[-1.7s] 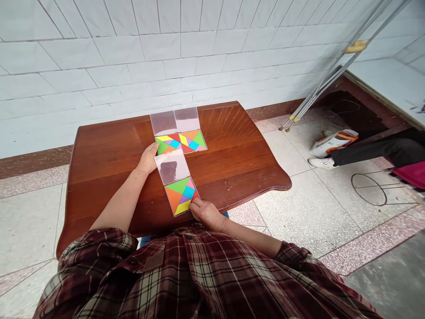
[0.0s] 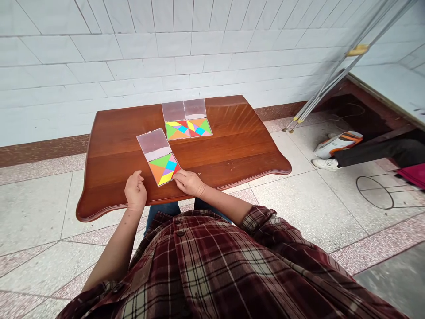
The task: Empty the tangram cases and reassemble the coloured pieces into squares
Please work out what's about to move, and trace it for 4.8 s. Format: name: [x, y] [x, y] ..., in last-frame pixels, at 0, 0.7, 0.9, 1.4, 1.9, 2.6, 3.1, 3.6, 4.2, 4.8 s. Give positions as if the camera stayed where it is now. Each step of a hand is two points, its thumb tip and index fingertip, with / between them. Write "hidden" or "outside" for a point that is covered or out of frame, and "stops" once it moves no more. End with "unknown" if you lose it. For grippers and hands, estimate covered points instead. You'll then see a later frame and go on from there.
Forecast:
clear plastic tangram case: [159, 157] [161, 157] [161, 157] [166, 158] [164, 164] stops
blue square piece: [171, 166] [171, 166] [171, 166] [171, 166] [171, 166] [173, 172] [182, 163] [188, 163] stops
yellow parallelogram piece: [165, 178] [165, 178] [165, 178] [165, 178] [165, 178] [165, 178] [165, 178] [165, 178] [168, 184] [192, 163]
left hand: [140, 181]/[143, 173] [155, 179]/[154, 174] [166, 182]/[156, 173] [169, 185]/[156, 170] [164, 191]/[159, 181] [160, 184]/[159, 179] stops
right hand: [175, 180]/[172, 180] [187, 167]/[183, 166] [186, 168]/[183, 166] [182, 177]/[179, 173] [185, 179]/[181, 175] [177, 181]/[177, 169] [185, 165]/[185, 168] [179, 183]/[175, 178] [175, 191]/[175, 188] [202, 164]/[200, 163]

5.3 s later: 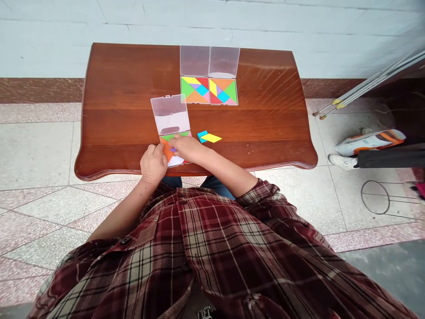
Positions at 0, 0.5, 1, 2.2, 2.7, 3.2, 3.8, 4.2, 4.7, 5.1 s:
small purple triangle piece: [174, 150] [196, 138] [213, 130] hidden hidden hidden hidden hidden hidden hidden
red triangle piece: [189, 154] [189, 154] [191, 158] [210, 131] stops
small pink triangle piece: [189, 134] [189, 134] [189, 134] [188, 138] [194, 134] [215, 130] [215, 130] [215, 130] hidden hidden
large green triangle piece: [169, 137] [169, 137] [169, 137] [169, 137] [169, 137] [169, 137] [167, 138] [165, 135] [214, 129] [214, 129]
right hand: [176, 153]/[170, 151] [191, 136]/[193, 136] [197, 162]/[185, 157] [189, 141]/[189, 135] [199, 135]/[195, 133] [192, 138]/[186, 134] [179, 139]/[174, 139] [174, 130]/[171, 130] [220, 125]/[218, 122] [174, 149]/[175, 141]

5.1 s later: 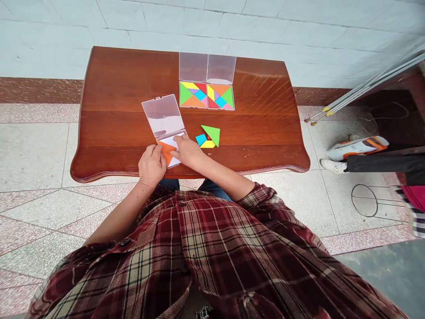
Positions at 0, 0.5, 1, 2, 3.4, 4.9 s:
large green triangle piece: [212, 134] [212, 134] [212, 134] [212, 134] [212, 134] [169, 145]
large orange triangle piece: [167, 152] [168, 156] [191, 141] [179, 155] [170, 153] [153, 144]
left hand: [161, 156]/[162, 147] [159, 157]/[160, 145] [158, 157]/[160, 146] [175, 166]/[173, 158] [168, 159]/[166, 150] [153, 149]/[148, 140]
right hand: [173, 151]/[174, 144] [169, 150]/[172, 151] [192, 138]/[200, 142] [184, 157]/[184, 148] [189, 149]/[187, 143] [178, 143]/[176, 146]

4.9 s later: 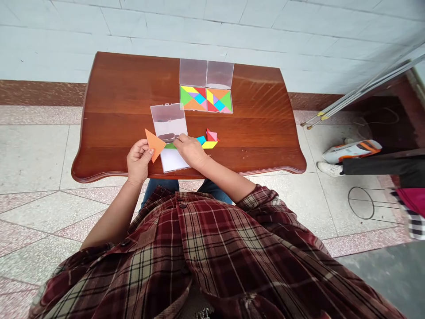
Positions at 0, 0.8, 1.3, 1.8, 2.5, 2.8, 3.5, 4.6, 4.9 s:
large orange triangle piece: [154, 144] [155, 143] [160, 145] [164, 149] [174, 145] [176, 154] [168, 156] stops
left hand: [155, 150]/[149, 141] [154, 150]/[149, 141] [159, 152]/[154, 143] [165, 157]/[163, 146] [162, 155]/[160, 149] [160, 153]/[157, 149] [160, 152]/[157, 149] [167, 157]/[164, 150] [169, 159]/[166, 149]
right hand: [178, 144]/[176, 147] [173, 152]/[175, 147] [176, 143]/[175, 146] [169, 152]/[171, 154] [178, 144]/[179, 143] [179, 149]/[179, 148] [174, 152]/[173, 151] [206, 143]/[206, 146] [217, 143]/[217, 147]

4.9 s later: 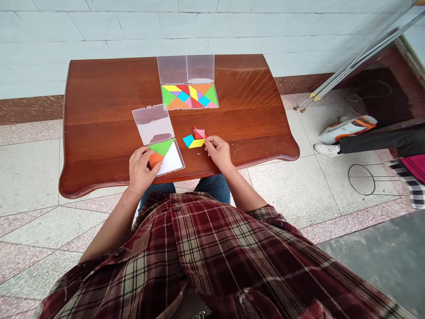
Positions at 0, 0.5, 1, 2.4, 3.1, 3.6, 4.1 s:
red triangle piece: [197, 135] [197, 135] [197, 135] [199, 132] [178, 160] [177, 167] [175, 168]
right hand: [205, 142]/[206, 145] [211, 138]/[211, 141] [199, 134]/[200, 133] [198, 139]/[199, 134] [181, 157]/[178, 162] [178, 164]/[176, 166] [176, 167]/[175, 168]

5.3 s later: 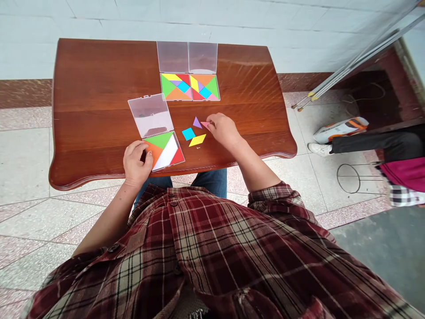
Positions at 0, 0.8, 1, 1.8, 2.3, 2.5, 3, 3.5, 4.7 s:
yellow parallelogram piece: [197, 140] [197, 146] [190, 146] [180, 144] [173, 146] [172, 145] [171, 144] [171, 139] [168, 140]
right hand: [208, 125]/[204, 126] [202, 148]/[204, 145] [195, 146]/[195, 141] [180, 142]/[184, 139] [176, 142]/[179, 141] [177, 141]/[178, 141] [178, 141]/[178, 139] [171, 145]/[176, 137] [168, 141]/[169, 135]

